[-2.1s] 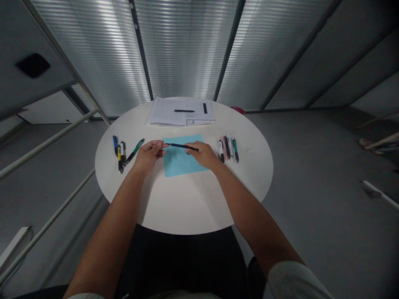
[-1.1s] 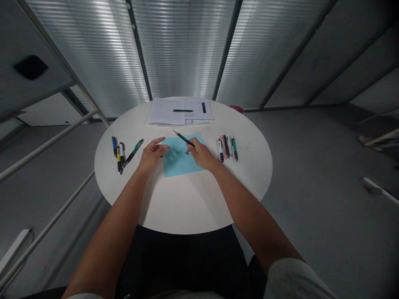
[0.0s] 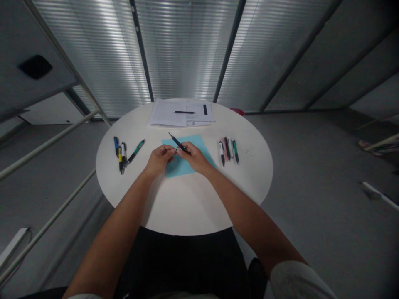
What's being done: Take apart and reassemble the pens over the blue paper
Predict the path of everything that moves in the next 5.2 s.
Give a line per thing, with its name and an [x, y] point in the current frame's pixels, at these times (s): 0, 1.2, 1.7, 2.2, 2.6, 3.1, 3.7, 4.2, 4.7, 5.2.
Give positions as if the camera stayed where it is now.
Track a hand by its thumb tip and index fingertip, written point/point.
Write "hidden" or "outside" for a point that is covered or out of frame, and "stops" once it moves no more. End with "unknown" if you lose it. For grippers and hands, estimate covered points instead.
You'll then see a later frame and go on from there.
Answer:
black pen: [180, 145] [184, 150] [186, 154] [185, 152] [184, 149] [195, 147] [212, 149] [200, 149] [202, 148] [219, 145]
left hand: [177, 150]/[175, 152] [174, 152]/[173, 153] [174, 154]/[173, 152] [172, 152]/[171, 151] [171, 150]/[170, 149] [178, 161]/[180, 155] [171, 161]/[174, 156] stops
right hand: [178, 150]/[178, 150] [185, 151]/[183, 152] [187, 153]/[186, 154] [192, 144]/[193, 146] [191, 145]/[194, 147] [212, 129]/[206, 139] [227, 128]/[220, 134] [196, 138]/[197, 150] [198, 138]/[199, 150] [223, 126]/[212, 131]

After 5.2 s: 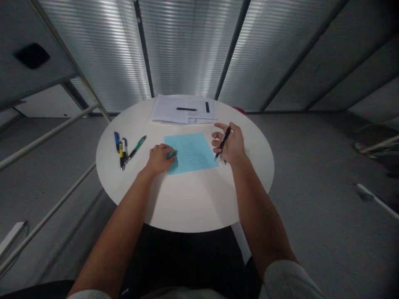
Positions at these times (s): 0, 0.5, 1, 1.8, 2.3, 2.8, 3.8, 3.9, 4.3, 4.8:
green pen with black grip: [137, 149] [140, 143] [163, 143] [186, 143] stops
left hand: [174, 158]/[176, 153] [142, 148]/[142, 144] [162, 145]/[164, 143] [171, 143]/[171, 145] [168, 142]/[169, 145] stops
right hand: [227, 124]/[215, 129] [216, 143]/[212, 131] [220, 140]/[217, 139] [199, 134]/[197, 139] [200, 136]/[197, 140] [199, 141]/[196, 138] [201, 137]/[198, 137] [201, 135]/[197, 137] [200, 140]/[200, 136] [199, 143]/[201, 139]

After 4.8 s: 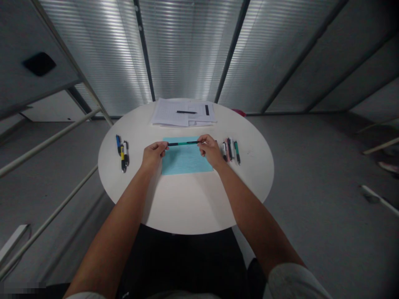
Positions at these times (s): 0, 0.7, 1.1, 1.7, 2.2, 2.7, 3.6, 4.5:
green pen with black grip: [185, 143] [184, 144] [185, 144] [185, 146] [191, 152] [198, 149] [203, 143] [199, 140]
left hand: [168, 144]/[168, 145] [168, 143]/[167, 147] [168, 145]/[168, 148] [168, 144]/[169, 147] [166, 145]/[166, 147] [167, 156]/[169, 152] [170, 153]/[170, 154] [170, 153]/[170, 152]
right hand: [198, 145]/[200, 141] [192, 146]/[196, 139] [196, 144]/[195, 138] [194, 147]/[195, 138] [188, 151]/[188, 153] [198, 152]/[196, 150] [205, 145]/[209, 141] [203, 140]/[204, 139]

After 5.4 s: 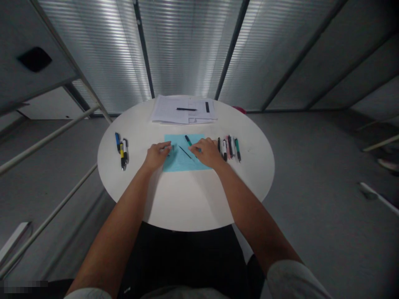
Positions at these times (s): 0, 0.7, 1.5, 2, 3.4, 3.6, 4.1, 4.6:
green pen with black grip: [191, 145] [193, 147] [196, 152] [195, 153] [188, 149] [188, 150] [198, 139] [183, 157]
left hand: [172, 147]/[172, 144] [149, 135]/[158, 136] [158, 141]/[163, 141] [161, 142]/[165, 143] [175, 146]/[175, 145] [175, 147]/[176, 145] [161, 145]/[164, 138] [161, 150]/[165, 147]
right hand: [190, 147]/[192, 150] [195, 144]/[197, 143] [196, 157]/[201, 156] [198, 159]/[200, 159] [186, 150]/[183, 146] [186, 151]/[184, 148] [197, 136]/[194, 136] [182, 159]/[185, 160]

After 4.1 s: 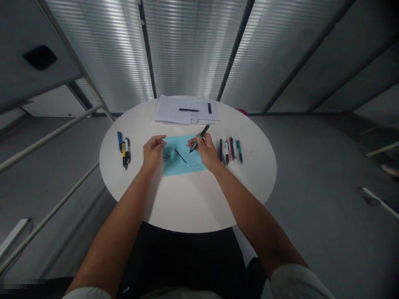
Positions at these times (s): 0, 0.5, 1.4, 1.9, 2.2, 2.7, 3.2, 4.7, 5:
green pen with black grip: [199, 140] [185, 157] [186, 150] [187, 150] [188, 144] [188, 144] [190, 146] [189, 144] [193, 143]
thin ink refill: [181, 156] [181, 156] [159, 137] [161, 139] [184, 128] [176, 138] [177, 140] hidden hidden
left hand: [163, 145]/[166, 137] [163, 150]/[167, 147] [162, 134]/[166, 138] [164, 135]/[166, 140] [174, 145]/[176, 141] [172, 153]/[173, 150] [170, 142]/[170, 142] [173, 157]/[174, 152] [173, 156]/[172, 155]
right hand: [199, 136]/[196, 137] [183, 159]/[186, 160] [181, 147]/[180, 151] [182, 148]/[180, 150] [187, 139]/[182, 143] [186, 146]/[185, 144] [188, 147]/[186, 144] [190, 138]/[187, 139] [188, 143]/[187, 141]

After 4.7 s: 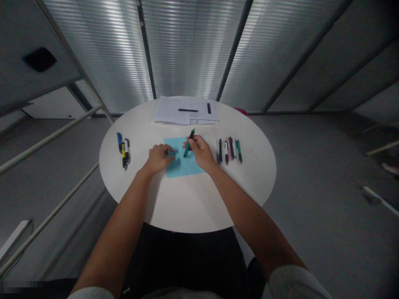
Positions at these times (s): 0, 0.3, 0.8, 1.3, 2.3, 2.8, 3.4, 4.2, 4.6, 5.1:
silver tip cone of green pen: [171, 155] [170, 154] [172, 143] [174, 147] [174, 146] [174, 146] [174, 147] [170, 145] stops
left hand: [173, 157]/[174, 153] [173, 156]/[172, 156] [169, 141]/[170, 142] [174, 144]/[174, 147] [173, 146]/[174, 145] [175, 146]/[174, 150] [176, 149]/[175, 147] [172, 146]/[171, 144] stops
right hand: [189, 139]/[187, 140] [188, 143]/[186, 142] [187, 150]/[181, 146] [186, 152]/[180, 148] [187, 150]/[184, 149] [187, 151]/[182, 150] [189, 154]/[187, 147] [195, 142]/[197, 143] [198, 138]/[198, 144] [196, 140]/[199, 148]

